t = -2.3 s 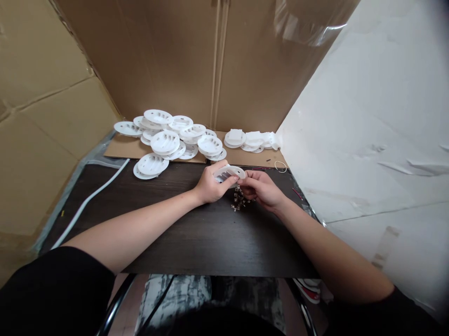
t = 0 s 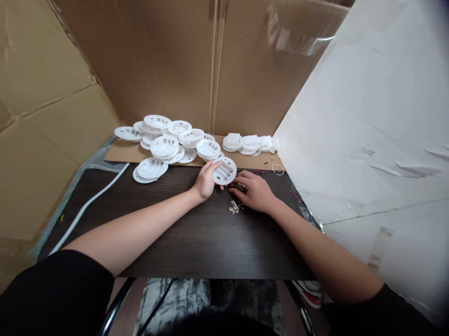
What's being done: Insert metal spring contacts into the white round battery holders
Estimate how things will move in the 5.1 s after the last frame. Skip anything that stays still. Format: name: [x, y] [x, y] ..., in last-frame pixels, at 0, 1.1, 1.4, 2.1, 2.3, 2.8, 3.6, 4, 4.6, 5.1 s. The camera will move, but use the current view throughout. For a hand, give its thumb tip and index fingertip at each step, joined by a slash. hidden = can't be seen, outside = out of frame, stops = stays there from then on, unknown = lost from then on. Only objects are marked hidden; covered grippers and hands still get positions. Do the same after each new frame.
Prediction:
left hand: [222, 161]/[225, 166] [221, 159]/[225, 166] [221, 159]/[225, 165] [222, 160]/[225, 166] [223, 160]/[225, 165] [223, 160]/[227, 164] [225, 161]/[226, 166] [226, 162]/[227, 166] [226, 162]/[227, 167] [232, 176]/[228, 166]
right hand: [232, 190]/[229, 186] [234, 189]/[231, 189] [239, 185]/[233, 184] [243, 185]/[238, 186] [241, 186]/[235, 187] [241, 182]/[241, 184] [251, 191]/[246, 192] [247, 186]/[248, 188] [240, 187]/[236, 187] [241, 180]/[241, 181]

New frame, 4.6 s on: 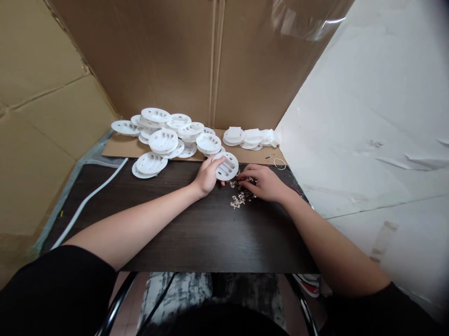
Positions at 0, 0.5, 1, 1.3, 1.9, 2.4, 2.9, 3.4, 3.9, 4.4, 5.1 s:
small metal spring contact: [238, 180] [240, 175] [240, 174] [238, 175] [234, 176] [235, 177] [156, 238] [156, 238] [149, 246] [142, 253] [198, 209]
left hand: [227, 156]/[228, 161] [232, 171]/[229, 160] [238, 177]/[232, 159] [238, 174]/[232, 160] [237, 177]/[231, 161] [238, 179]/[235, 165] [238, 178]/[235, 165] [239, 179]/[237, 168] [235, 170]/[238, 168] stops
right hand: [241, 182]/[237, 182] [242, 175]/[242, 176] [243, 175]/[241, 175] [241, 177]/[240, 177] [237, 179]/[237, 179] [240, 181]/[234, 180] [240, 182]/[235, 181] [214, 219]/[205, 215] [162, 306]/[145, 263] [165, 304]/[148, 264] [200, 232]/[192, 230]

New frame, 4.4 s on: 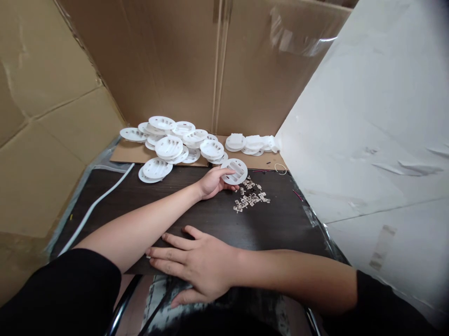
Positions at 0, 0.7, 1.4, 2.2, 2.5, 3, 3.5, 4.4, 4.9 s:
white round battery holder: [234, 172] [234, 172] [236, 172] [237, 173] [238, 173] [239, 175] [240, 176] [243, 179] [243, 179]
small metal spring contact: [149, 256] [202, 212] [241, 181] [239, 185] stops
left hand: [237, 172]/[240, 173] [237, 172]/[239, 172] [243, 187]/[240, 174] [242, 187]/[241, 173] [242, 187]/[242, 173] stops
right hand: [171, 306]/[155, 266] [204, 235]/[197, 233] [247, 182]/[242, 183] [242, 187]/[239, 186] [243, 187]/[240, 187] [247, 184]/[241, 185] [246, 186]/[238, 188] stops

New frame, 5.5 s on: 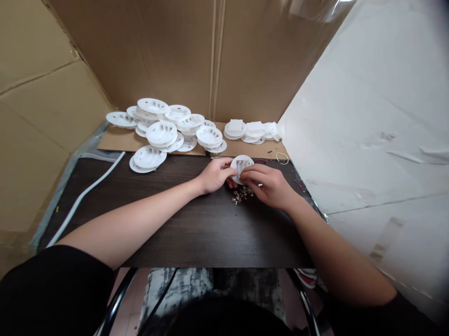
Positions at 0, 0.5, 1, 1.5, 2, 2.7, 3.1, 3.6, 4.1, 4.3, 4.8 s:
white round battery holder: [242, 169] [243, 170] [245, 171] [243, 168] [243, 168] [236, 168] [236, 169] [235, 168] stops
right hand: [247, 180]/[239, 182] [246, 182]/[237, 184] [246, 180]/[240, 183] [244, 177]/[256, 165] [241, 180]/[241, 167] [244, 172]/[243, 166] [244, 172]/[243, 166] [243, 172]/[241, 166] [240, 173]/[237, 171] [239, 175]/[237, 172] [239, 175]/[240, 176]

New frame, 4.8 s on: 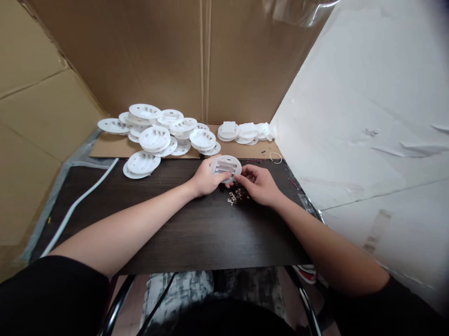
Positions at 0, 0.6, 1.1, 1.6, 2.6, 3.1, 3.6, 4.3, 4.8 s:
white round battery holder: [226, 169] [229, 174] [229, 177] [229, 176] [216, 158] [216, 159] [210, 154] [204, 148] [206, 151]
pile of metal spring contacts: [238, 193] [238, 193] [238, 193] [238, 193] [239, 186] [240, 187] [231, 187] [217, 190] [217, 192]
left hand: [237, 175]/[232, 166] [234, 182]/[231, 169] [230, 189]/[234, 173] [230, 188]/[232, 171] [222, 166]/[217, 155] [222, 166]/[217, 155] [216, 161]/[210, 151] [211, 157]/[201, 147] [212, 159]/[200, 148]
right hand: [234, 177]/[235, 177] [230, 182]/[235, 182] [230, 186]/[234, 185] [230, 183]/[235, 183] [239, 210]/[237, 163] [257, 223]/[240, 164] [222, 203]/[216, 166] [213, 192]/[206, 185] [209, 216]/[203, 173]

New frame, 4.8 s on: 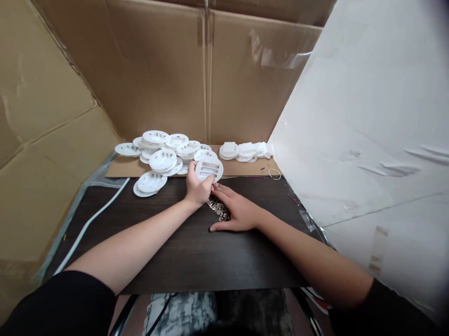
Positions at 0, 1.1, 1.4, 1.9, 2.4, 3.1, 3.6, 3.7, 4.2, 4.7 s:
white round battery holder: [209, 170] [220, 177] stops
left hand: [215, 177]/[204, 167] [222, 180]/[221, 171] [223, 180]/[221, 172] [222, 180]/[220, 172] [222, 181]/[220, 172] [223, 181]/[220, 172] [222, 181]/[220, 172] [222, 180]/[219, 172] [222, 180]/[219, 171] [226, 185]/[219, 172]
right hand: [212, 232]/[207, 190] [236, 201]/[231, 201] [232, 202]/[227, 202] [234, 200]/[234, 202] [232, 202]/[232, 204] [232, 204]/[231, 205] [232, 202]/[230, 201] [232, 200]/[229, 198] [233, 199]/[232, 200] [234, 200]/[233, 200]

